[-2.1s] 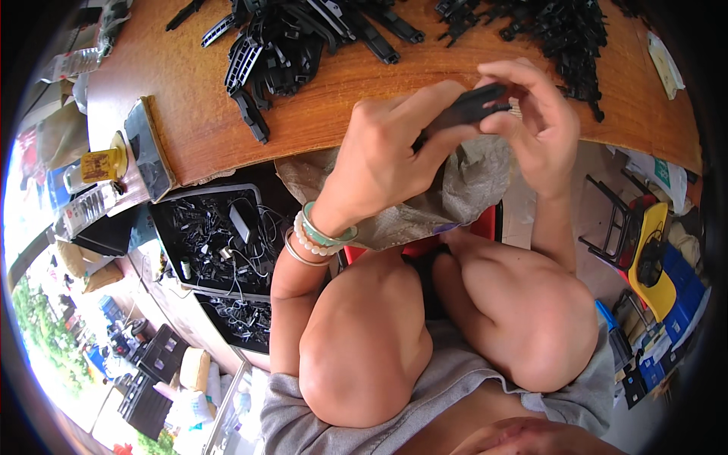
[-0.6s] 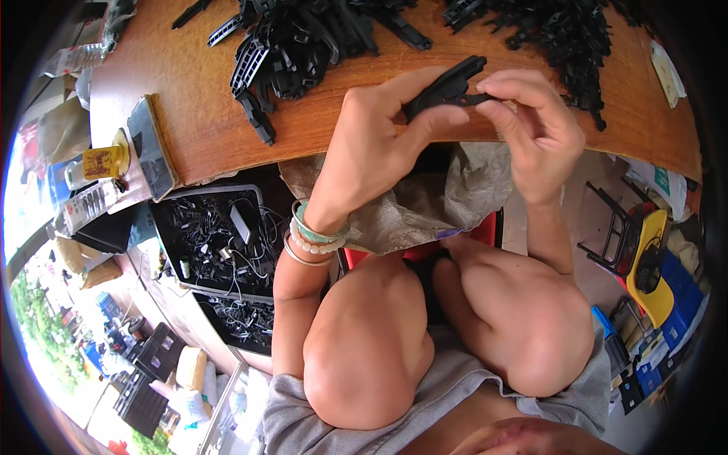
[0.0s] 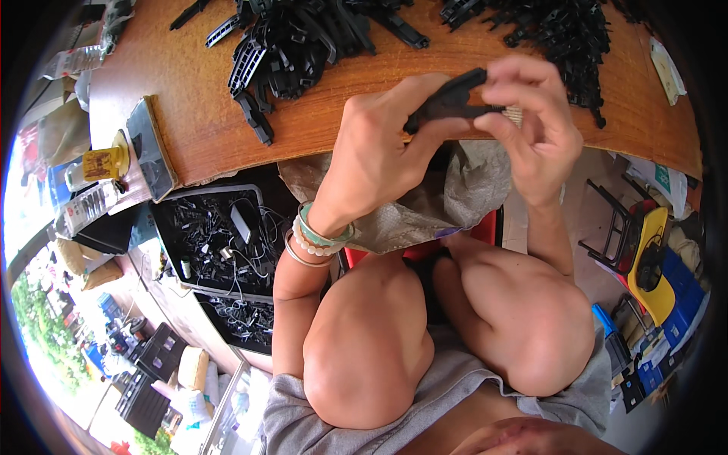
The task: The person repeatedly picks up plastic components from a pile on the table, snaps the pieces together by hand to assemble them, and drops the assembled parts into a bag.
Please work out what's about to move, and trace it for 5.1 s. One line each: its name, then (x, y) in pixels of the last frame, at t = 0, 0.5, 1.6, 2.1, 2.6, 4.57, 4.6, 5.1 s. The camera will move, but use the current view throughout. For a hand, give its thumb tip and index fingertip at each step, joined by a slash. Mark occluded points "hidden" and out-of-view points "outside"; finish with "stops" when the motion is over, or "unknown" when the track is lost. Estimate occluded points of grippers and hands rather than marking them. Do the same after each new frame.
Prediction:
black plastic clip body: (446, 97) (460, 116) hidden hidden hidden hidden hidden hidden
thin black plastic lever: (478, 110) (489, 120) hidden hidden hidden hidden hidden hidden
black plastic clip body: (403, 30) (403, 30) (392, 44) (429, 88) (439, 97) hidden hidden hidden
thin black plastic lever: hidden hidden (462, 64) (457, 99) (470, 106) hidden hidden hidden
left hand: (455, 128)/(448, 86) (459, 132)/(462, 96) (398, 59)/(374, 57) (412, 64)/(427, 64) (447, 125)/(438, 84) (329, 80)/(304, 71) (338, 75)/(314, 63) (345, 73)/(336, 60)
right hand: (475, 109)/(486, 80) (467, 127)/(480, 92) (464, 76)/(464, 53) (471, 100)/(459, 81) (465, 107)/(467, 78) (525, 72)/(523, 57) (529, 75)/(526, 61) (518, 81)/(521, 74)

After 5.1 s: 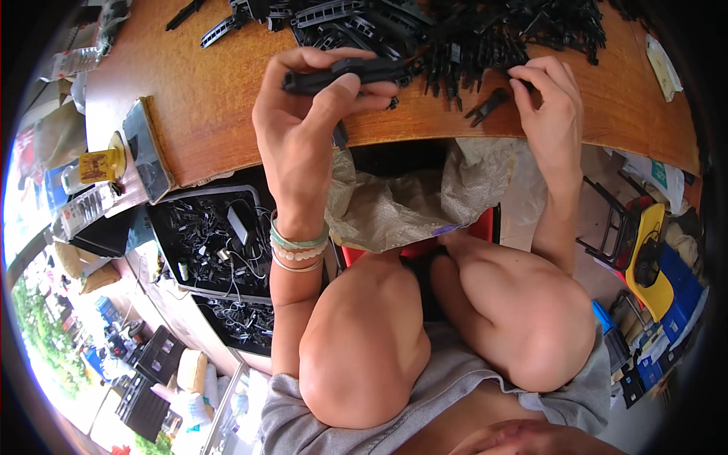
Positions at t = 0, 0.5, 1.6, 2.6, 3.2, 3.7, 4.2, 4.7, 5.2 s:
black plastic clip body: (345, 76) (461, 98) (451, 139) hidden hidden hidden hidden hidden hidden
thin black plastic lever: (487, 107) (487, 127) (478, 144) hidden hidden hidden hidden hidden hidden
black plastic clip body: hidden hidden hidden (418, 90) (449, 117) (456, 127) (420, 155) hidden hidden
thin black plastic lever: hidden hidden hidden (492, 114) (473, 126) (485, 133) (448, 157) hidden hidden
black plastic clip body: hidden (326, 109) (326, 109) (326, 109) (326, 109) (326, 109) (326, 109) (333, 123) (288, 80)
thin black plastic lever: hidden hidden hidden hidden hidden hidden hidden (534, 66) (513, 65)
left hand: (343, 72)/(334, 59) (426, 84)/(441, 75) (446, 165)/(444, 131) (401, 82)/(407, 80) (459, 140)/(454, 98) (451, 146)/(455, 108) (438, 166)/(436, 132) (336, 116)/(306, 124) (314, 96)/(274, 71)
right hand: (515, 79)/(518, 72) (498, 136)/(496, 90) (466, 155)/(467, 121) (488, 128)/(463, 96) (472, 133)/(476, 114) (465, 139)/(473, 103) (455, 166)/(456, 137) (547, 67)/(547, 60) (537, 83)/(531, 67)

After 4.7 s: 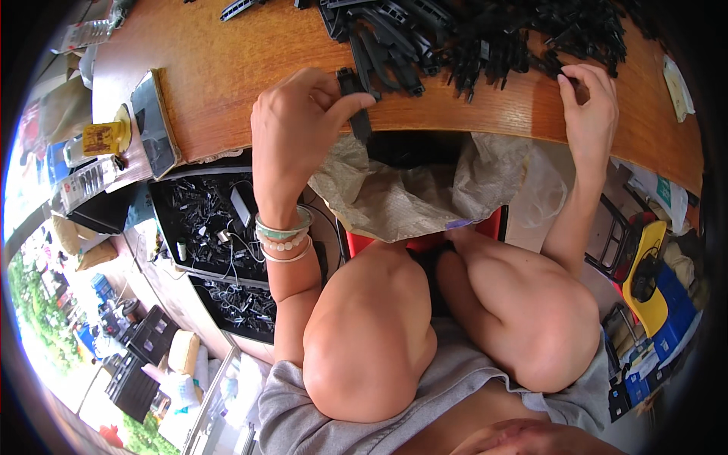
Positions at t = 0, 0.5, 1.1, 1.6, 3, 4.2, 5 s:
black plastic clip body: (355, 105) (317, 52) (460, 114) (473, 131) hidden hidden hidden
thin black plastic lever: (557, 71) (542, 67) (494, 128) (497, 137) hidden hidden hidden
black plastic clip body: hidden hidden hidden hidden (456, 100) (472, 126) hidden
thin black plastic lever: hidden hidden hidden hidden (467, 125) (502, 130) hidden
left hand: (358, 98)/(326, 104) (342, 73)/(301, 43) (472, 148)/(475, 87) (465, 154)/(472, 115) (435, 105)/(436, 87) (464, 150)/(466, 109) (370, 68)/(369, 67)
right hand: (570, 73)/(570, 66) (564, 87)/(560, 71) (484, 137)/(490, 121) (479, 139)/(491, 103) (477, 132)/(474, 113) (478, 138)/(489, 106) (551, 92)/(546, 85)

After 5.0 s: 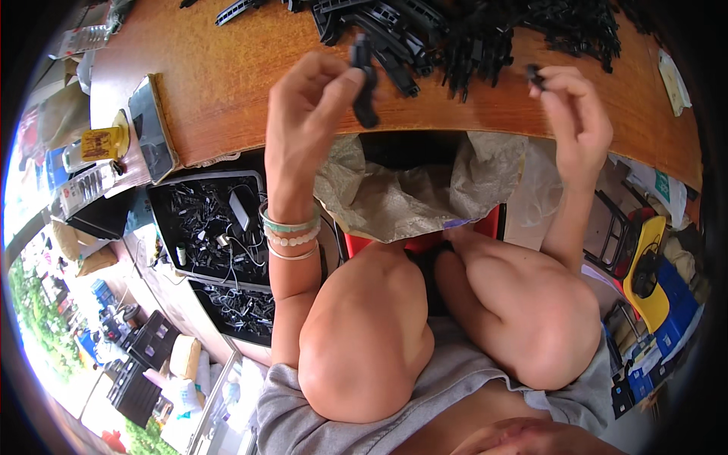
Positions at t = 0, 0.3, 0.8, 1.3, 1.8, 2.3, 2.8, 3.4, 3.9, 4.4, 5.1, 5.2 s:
black plastic clip body: (364, 82) (476, 100) (478, 105) (485, 124) (471, 167) hidden hidden hidden hidden hidden hidden hidden
thin black plastic lever: (536, 78) (504, 121) (500, 120) (508, 130) hidden hidden hidden hidden hidden hidden hidden hidden
black plastic clip body: hidden hidden hidden hidden hidden (346, 11) (475, 60) (488, 100) hidden hidden hidden hidden
thin black plastic lever: hidden hidden hidden hidden hidden (489, 9) (489, 93) (506, 113) hidden hidden hidden hidden
black plastic clip body: hidden hidden hidden hidden hidden hidden hidden (386, 61) (386, 61) (358, 64) (384, 102) (382, 100)
thin black plastic lever: hidden hidden hidden hidden hidden hidden hidden hidden hidden hidden (497, 42) (523, 34)
left hand: (369, 67)/(368, 67) (468, 121)/(471, 94) (472, 144)/(470, 89) (467, 146)/(478, 103) (451, 123)/(442, 98) outside (443, 53)/(452, 44) (472, 121)/(484, 85) (448, 119)/(432, 98) (361, 74)/(340, 77) (399, 110)/(372, 94) (394, 97)/(372, 85)
right hand: (549, 90)/(545, 83) (486, 130)/(488, 113) (488, 116)/(496, 102) (484, 136)/(495, 97) (491, 123)/(489, 98) (521, 23)/(519, 8) (499, 98)/(492, 82) (493, 108)/(501, 74) (489, 132)/(488, 107) (470, 76)/(463, 68) (490, 55)/(493, 41) (504, 56)/(508, 42)

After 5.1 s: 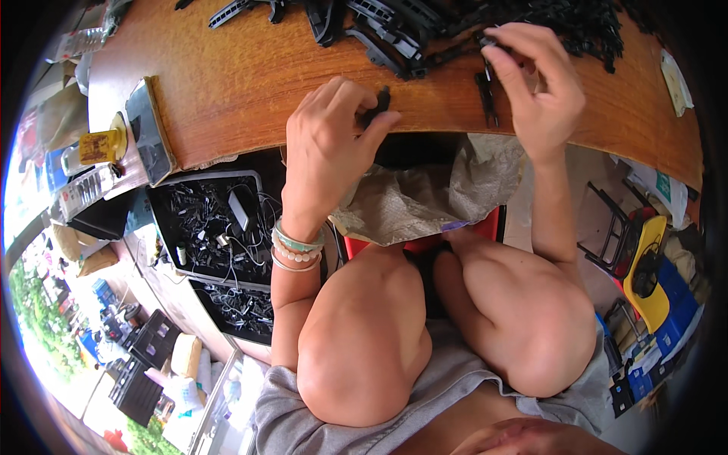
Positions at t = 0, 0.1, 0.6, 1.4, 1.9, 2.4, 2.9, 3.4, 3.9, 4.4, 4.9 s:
black plastic clip body: (374, 107) (371, 105) (447, 94) (454, 124) (435, 151) hidden hidden hidden hidden hidden hidden
thin black plastic lever: (489, 42) (516, 33) (453, 123) (483, 121) hidden hidden hidden hidden hidden hidden hidden
black plastic clip body: hidden hidden hidden hidden hidden (395, 84) (467, 104) (471, 122) (472, 126) hidden hidden
thin black plastic lever: hidden hidden hidden hidden hidden (481, 109) (482, 127) (495, 140) (495, 134) hidden hidden
left hand: (390, 113)/(363, 98) (385, 101)/(362, 89) (441, 102)/(439, 82) (452, 139)/(455, 98) (415, 102)/(414, 79) (365, 86)/(378, 73) (442, 125)/(450, 91) (455, 150)/(462, 106) (456, 148)/(458, 114) (386, 43)/(382, 37) (395, 54)/(393, 45)
right hand: (482, 55)/(485, 40) (497, 57)/(500, 42) (469, 118)/(462, 106) (469, 121)/(471, 95) (469, 135)/(472, 111) (480, 119)/(497, 116) (477, 136)/(483, 117) (473, 146)/(495, 91) (473, 143)/(488, 111) (471, 54)/(485, 44) (498, 68)/(508, 61)

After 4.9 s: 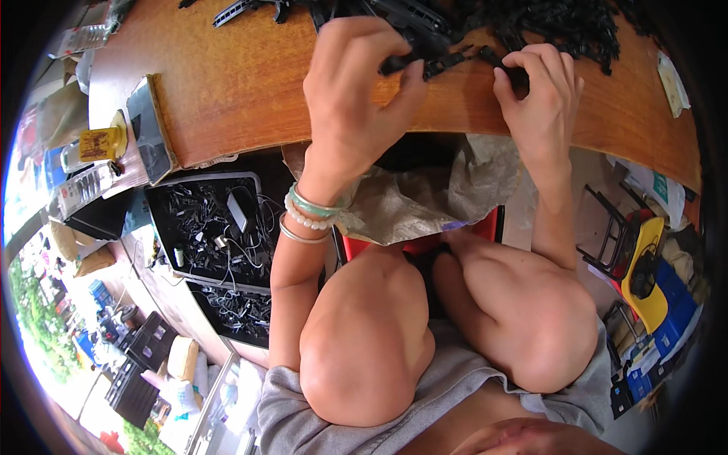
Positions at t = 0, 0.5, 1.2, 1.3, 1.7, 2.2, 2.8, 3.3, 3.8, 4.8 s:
black plastic clip body: (398, 61) (430, 81) (469, 109) (469, 110) (467, 117) hidden hidden hidden hidden hidden
thin black plastic lever: (498, 63) (501, 74) (493, 124) (493, 125) (493, 123) hidden hidden hidden hidden hidden
black plastic clip body: hidden hidden (374, 27) (374, 27) (374, 27) (374, 26) (326, 40) (407, 68) (470, 95) (444, 132)
thin black plastic lever: (448, 60) (448, 60) (448, 60) (448, 60) (448, 60) (451, 64) (440, 59) (435, 110) (512, 106) (473, 142)
left hand: (400, 55)/(399, 46) (407, 62)/(424, 57) (458, 130)/(467, 87) (458, 132)/(469, 89) (463, 133)/(469, 95) (369, 32)/(379, 14) (317, 45)/(307, 38) (366, 64)/(390, 57) (448, 120)/(449, 78) (449, 135)/(453, 98)
right hand: (499, 71)/(509, 64) (515, 79)/(524, 62) (490, 113)/(498, 74) (487, 120)/(495, 80) (484, 124)/(491, 93) (465, 74)/(469, 63) (427, 72)/(443, 70) (428, 109)/(432, 91) (471, 114)/(495, 82) (473, 141)/(487, 112)

